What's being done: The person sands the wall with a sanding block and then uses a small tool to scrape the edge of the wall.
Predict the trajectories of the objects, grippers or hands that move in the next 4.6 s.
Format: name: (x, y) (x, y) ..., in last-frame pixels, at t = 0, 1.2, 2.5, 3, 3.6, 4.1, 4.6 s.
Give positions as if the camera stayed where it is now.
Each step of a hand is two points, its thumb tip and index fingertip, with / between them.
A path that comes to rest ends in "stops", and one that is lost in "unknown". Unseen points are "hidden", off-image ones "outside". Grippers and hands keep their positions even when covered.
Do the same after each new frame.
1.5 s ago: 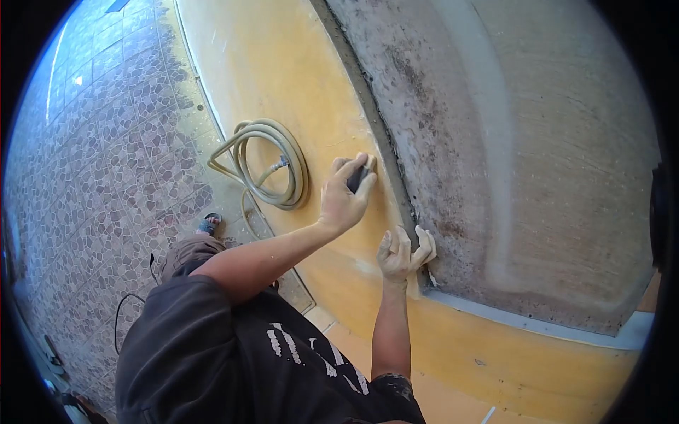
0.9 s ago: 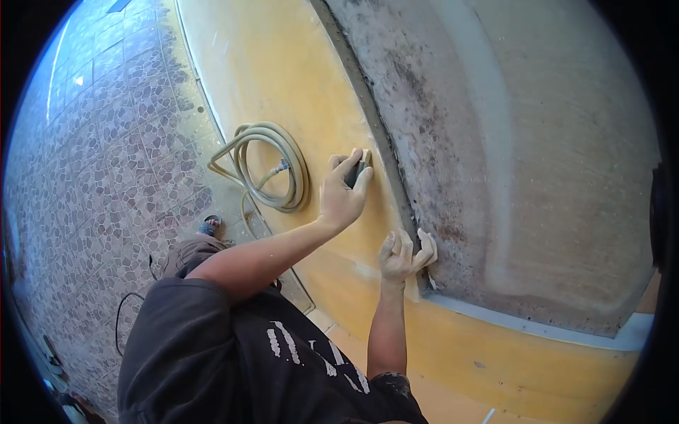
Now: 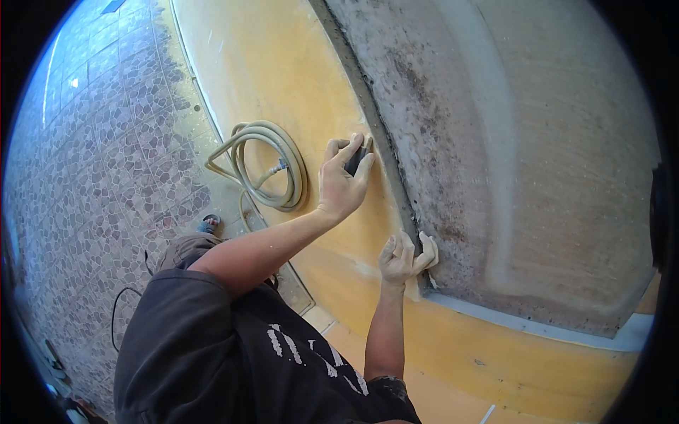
wooden sanding block wrapped in dark sandpaper: (356, 158) (340, 95) (374, 194) (350, 210) (405, 246) (404, 302) (383, 230)
left hand: (372, 156)/(362, 137) (354, 93)/(346, 76) (373, 191)/(374, 156) (347, 207)/(357, 167) (136, 149)/(137, 127) (218, 27)/(227, 15) outside
right hand: (394, 236)/(405, 234) (395, 232)/(405, 234) (372, 211)/(391, 196) (372, 212)/(356, 196) (404, 250)/(399, 247) (408, 296)/(400, 305) (392, 227)/(383, 246)

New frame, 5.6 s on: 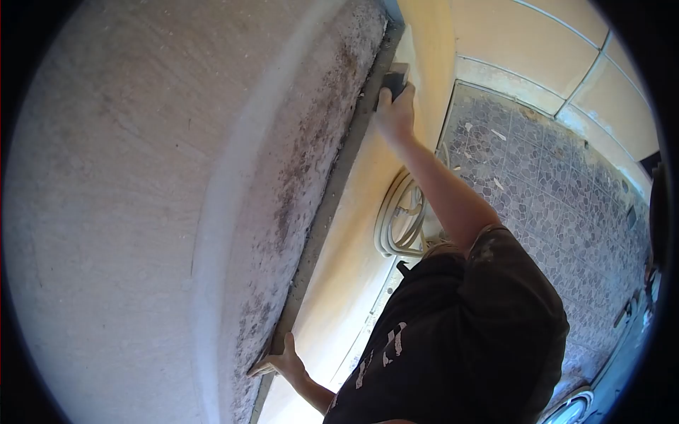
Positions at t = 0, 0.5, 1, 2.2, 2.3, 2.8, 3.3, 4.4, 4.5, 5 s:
wooden sanding block wrapped in dark sandpaper: (393, 86) (394, 91) (396, 86) (391, 112) (402, 83) (392, 109) (391, 93) (387, 119) (387, 110) (389, 160)
left hand: (286, 331)/(251, 371) (289, 331)/(253, 372) (294, 330)/(250, 370) (287, 333)/(251, 373) (287, 333)/(251, 373) (288, 333)/(251, 372) (288, 333)/(251, 371) (293, 332)/(255, 351) (291, 331)/(250, 360) (319, 287)/(251, 294)
right hand: (384, 90)/(400, 83) (382, 95)/(400, 92) (385, 90)/(411, 76) (385, 114)/(407, 95) (392, 94)/(414, 78) (382, 112)/(408, 95) (384, 101)/(407, 83) (379, 121)/(396, 98) (383, 112)/(395, 84) (401, 149)/(371, 126)

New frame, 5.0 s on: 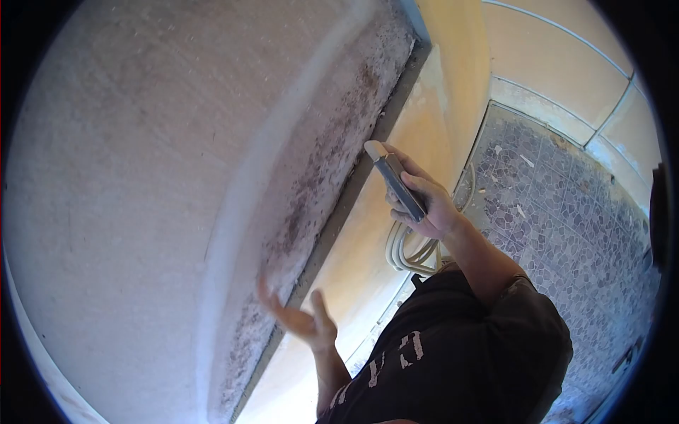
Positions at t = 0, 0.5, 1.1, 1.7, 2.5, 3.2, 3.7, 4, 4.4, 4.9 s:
wooden sanding block wrapped in dark sandpaper: (396, 181) (407, 246) (435, 129) (400, 138) (402, 135) (379, 186) (383, 174) (344, 254) (345, 249) (361, 213)
left hand: (316, 289)/(255, 286) (402, 250)/(379, 210) (303, 313)/(275, 298) (263, 310)/(203, 328) (287, 306)/(213, 318) (290, 318)/(219, 313) (265, 353)/(216, 353) (259, 353)/(203, 349) (261, 350)/(202, 347) (259, 347)/(200, 346)
right hand: (406, 172)/(383, 146) (415, 232)/(392, 213) (436, 119)/(439, 113) (399, 133)/(415, 122) (397, 129)/(412, 124) (373, 185)/(384, 179) (378, 168)/(388, 169) (338, 250)/(352, 237) (341, 245)/(356, 229) (354, 210)/(372, 201)

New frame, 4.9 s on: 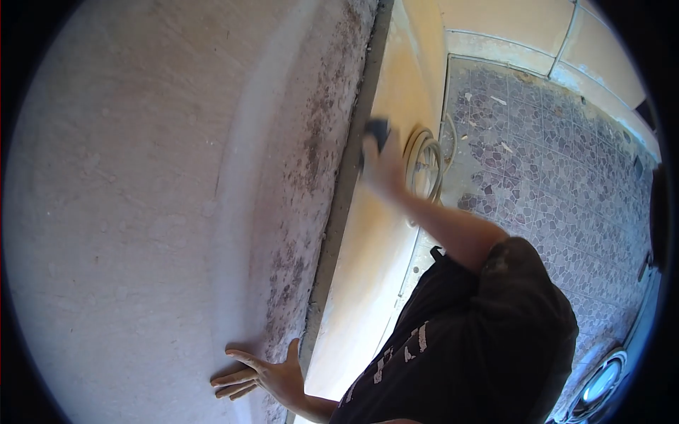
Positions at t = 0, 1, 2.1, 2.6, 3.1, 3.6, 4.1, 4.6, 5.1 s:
wooden sanding block wrapped in dark sandpaper: (373, 142) (382, 134) (398, 188) (358, 217) (372, 149) (371, 161) (355, 237) (352, 234) (368, 158)
left hand: (295, 336)/(224, 352) (300, 334)/(222, 351) (288, 367)/(228, 389) (297, 357)/(236, 366) (301, 355)/(237, 368) (315, 320)/(248, 312) (352, 314)/(346, 297) (317, 300)/(321, 286) (308, 307)/(314, 290)
right hand: (367, 138)/(380, 129) (376, 124)/(381, 119) (401, 174)/(397, 164) (359, 204)/(379, 180) (364, 147)/(362, 144) (368, 150)/(374, 134) (351, 229)/(364, 201) (351, 222)/(365, 195) (364, 146)/(362, 143)

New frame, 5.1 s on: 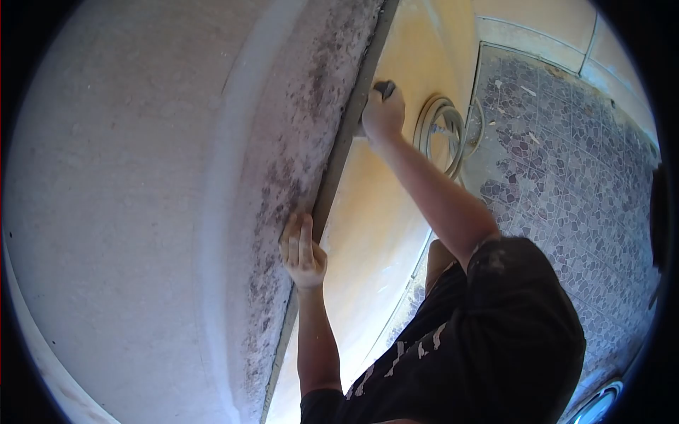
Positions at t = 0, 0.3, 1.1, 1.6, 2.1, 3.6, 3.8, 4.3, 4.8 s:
wooden sanding block wrapped in dark sandpaper: (376, 103) (358, 163) (359, 165) (386, 86) (378, 126) (353, 174) (357, 162) (358, 158) (382, 86)
left hand: (300, 239)/(306, 216) (297, 242)/(302, 219) (297, 240)/(296, 216) (295, 242)/(296, 216) (295, 238)/(295, 212) (302, 288)/(295, 278) (304, 290)/(294, 280) (324, 224)/(322, 202) (332, 201)/(325, 176)
right hand: (372, 90)/(371, 89) (356, 148)/(361, 139) (356, 154)/(358, 138) (382, 74)/(384, 72) (372, 117)/(381, 108) (352, 164)/(358, 152) (353, 155)/(358, 146) (357, 146)/(363, 135) (382, 75)/(382, 70)

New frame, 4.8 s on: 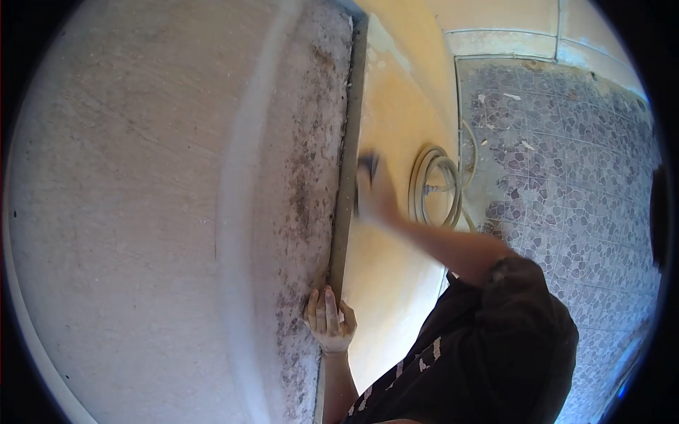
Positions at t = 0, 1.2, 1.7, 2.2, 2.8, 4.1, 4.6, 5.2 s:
wooden sanding block wrapped in dark sandpaper: (365, 178) (375, 52) (374, 188) (361, 237) (360, 293) (400, 249) (423, 224) (419, 220)
left hand: (339, 303)/(327, 289) (337, 300)/(320, 289) (332, 301)/(319, 288) (336, 305)/(321, 287) (335, 306)/(320, 293) (369, 280)/(340, 266) (378, 217)/(359, 186) (381, 216)/(360, 192)
right hand: (362, 167)/(362, 159) (369, 54)/(366, 36) (361, 180)/(361, 168) (355, 238)/(353, 221) (357, 299)/(347, 288) (399, 249)/(394, 237) (422, 222)/(419, 212) (424, 214)/(411, 204)

